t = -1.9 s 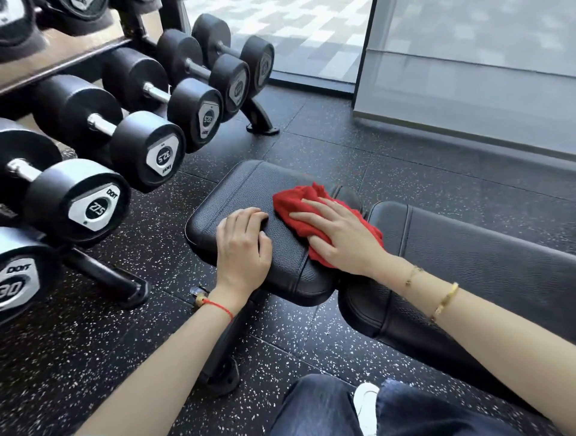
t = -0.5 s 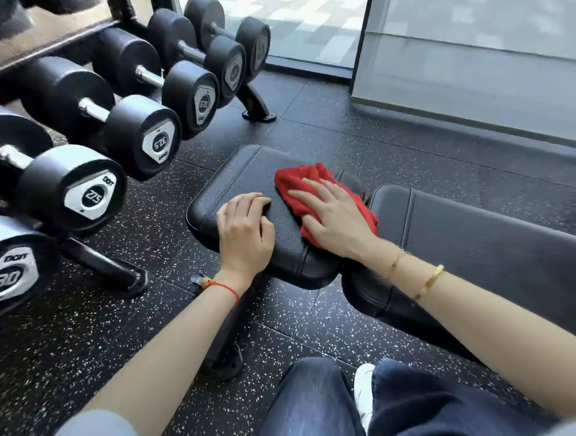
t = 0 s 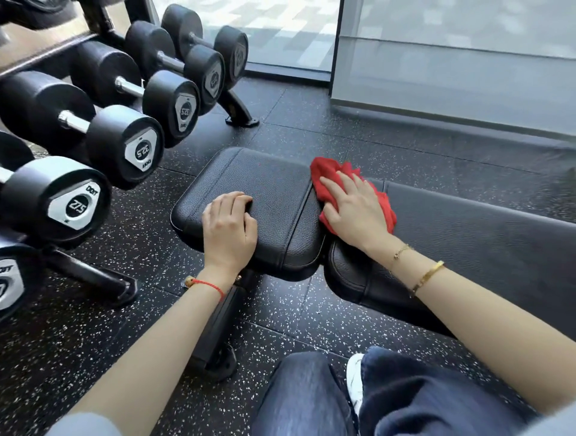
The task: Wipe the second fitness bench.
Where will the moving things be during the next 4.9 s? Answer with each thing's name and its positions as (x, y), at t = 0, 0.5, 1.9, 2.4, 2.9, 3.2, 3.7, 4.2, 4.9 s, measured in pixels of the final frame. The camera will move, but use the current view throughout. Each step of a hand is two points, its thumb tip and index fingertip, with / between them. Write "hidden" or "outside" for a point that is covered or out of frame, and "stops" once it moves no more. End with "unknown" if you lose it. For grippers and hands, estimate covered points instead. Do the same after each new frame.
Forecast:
red towel: (351, 196) (393, 204) (466, 247) outside (555, 287) (555, 289) outside outside outside
left hand: (246, 216)/(248, 202) (332, 222)/(332, 208) (355, 231)/(360, 218) (437, 261)/(442, 249) (434, 261)/(439, 251) (433, 262)/(438, 251) (504, 276)/(498, 258) (515, 279)/(513, 264) (524, 282)/(516, 263)
right hand: (327, 204)/(326, 177) (369, 207)/(367, 183) (437, 256)/(431, 227) (556, 270)/(561, 245) (518, 285)/(516, 255) (519, 285)/(517, 255) outside outside outside

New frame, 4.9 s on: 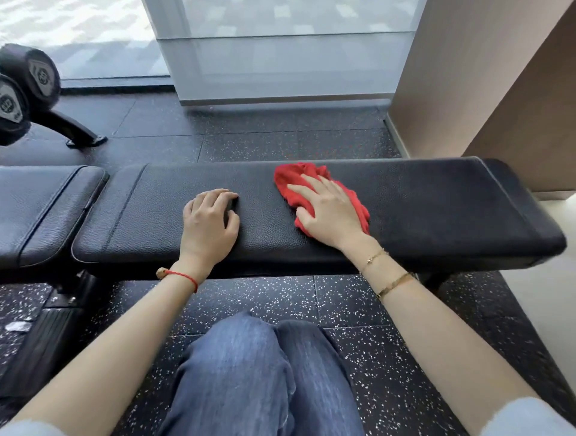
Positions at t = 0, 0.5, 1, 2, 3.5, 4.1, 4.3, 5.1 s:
red towel: (320, 198) (401, 185) (399, 215) (364, 196) (452, 194) (403, 218) (475, 213) (358, 207)
left hand: (231, 212)/(234, 199) (273, 202)/(272, 187) (276, 208)/(277, 194) (277, 210)/(276, 196) (277, 209)/(276, 196) (276, 211)/(277, 196) (278, 210)/(277, 196) (272, 211)/(276, 198)
right hand: (300, 210)/(291, 189) (377, 185)/(381, 166) (376, 220)/(373, 196) (342, 205)/(336, 184) (427, 190)/(436, 175) (382, 225)/(377, 200) (452, 211)/(458, 192) (339, 220)/(329, 196)

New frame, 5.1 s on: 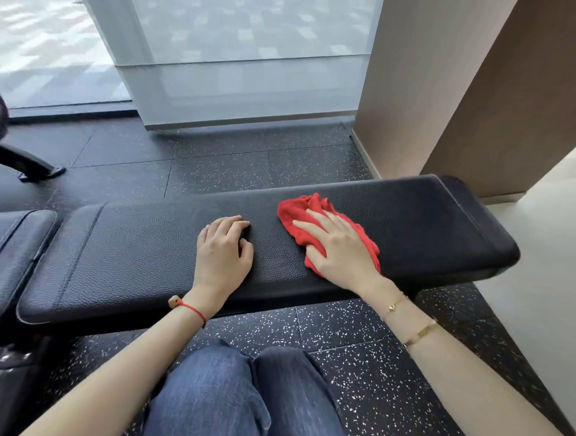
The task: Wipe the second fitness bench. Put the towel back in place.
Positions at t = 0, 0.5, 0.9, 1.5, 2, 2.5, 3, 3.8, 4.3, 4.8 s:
red towel: (327, 234) (329, 199) (247, 231) (252, 239) (252, 242) (240, 170) hidden hidden hidden hidden
left hand: (241, 244)/(245, 230) (197, 250)/(200, 237) (185, 252)/(188, 240) (182, 258)/(187, 243) (182, 259)/(186, 244) (130, 194)/(143, 181) unknown
right hand: (309, 248)/(297, 225) (306, 204)/(304, 185) (229, 254)/(216, 229) (227, 255)/(219, 232) (235, 253)/(222, 238) (226, 179)/(209, 161) unknown

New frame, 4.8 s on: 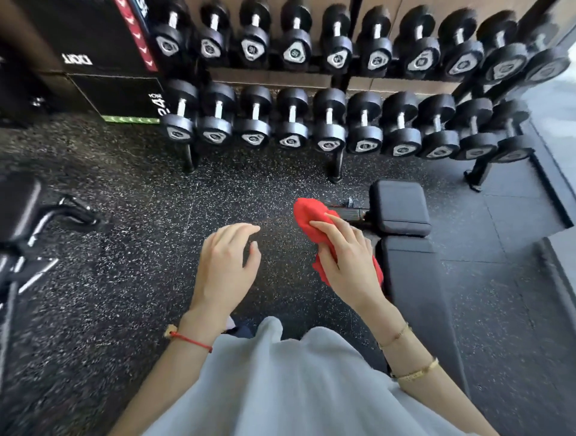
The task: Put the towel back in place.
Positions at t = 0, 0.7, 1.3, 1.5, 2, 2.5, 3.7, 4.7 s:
red towel: (336, 240) (135, 199) (58, 99) (38, 65) (11, 23) outside outside outside
left hand: (251, 246)/(256, 231) (35, 233)/(41, 224) outside outside outside outside outside outside
right hand: (324, 246)/(314, 224) (122, 204)/(115, 189) (49, 105)/(40, 96) (29, 70)/(19, 62) (3, 27)/outside outside outside outside

